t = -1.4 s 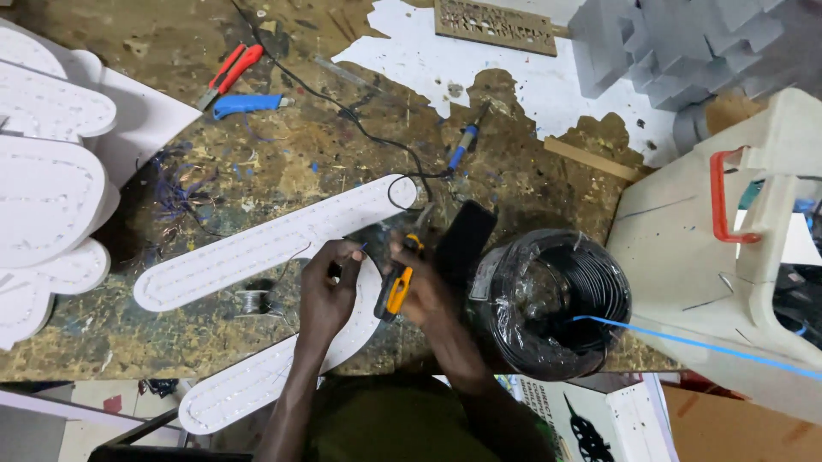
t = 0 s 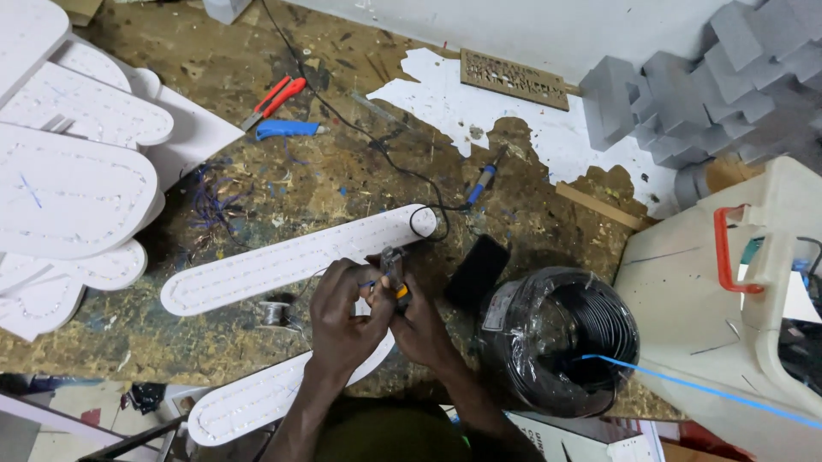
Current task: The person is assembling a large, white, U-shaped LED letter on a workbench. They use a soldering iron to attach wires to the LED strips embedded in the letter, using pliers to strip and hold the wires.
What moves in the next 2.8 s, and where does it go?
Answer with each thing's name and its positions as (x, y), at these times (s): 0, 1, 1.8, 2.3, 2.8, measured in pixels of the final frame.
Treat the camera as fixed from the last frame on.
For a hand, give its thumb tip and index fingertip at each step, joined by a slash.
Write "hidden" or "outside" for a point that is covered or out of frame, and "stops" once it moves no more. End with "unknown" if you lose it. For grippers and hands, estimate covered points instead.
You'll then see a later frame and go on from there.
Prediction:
orange-handled pliers: (397, 282) (372, 279) (430, 282) (445, 298) (445, 298)
short thin wire piece: (369, 284) (352, 264) (306, 224) (328, 215) (376, 253)
left hand: (381, 281)/(381, 280) (353, 262)/(355, 265) (318, 213)/(319, 218) (339, 226)/(345, 228) (360, 265)/(353, 249)
right hand: (378, 296)/(377, 268) (354, 289)/(354, 274) (421, 270)/(430, 277) (397, 273)/(405, 256) (396, 260)/(393, 263)

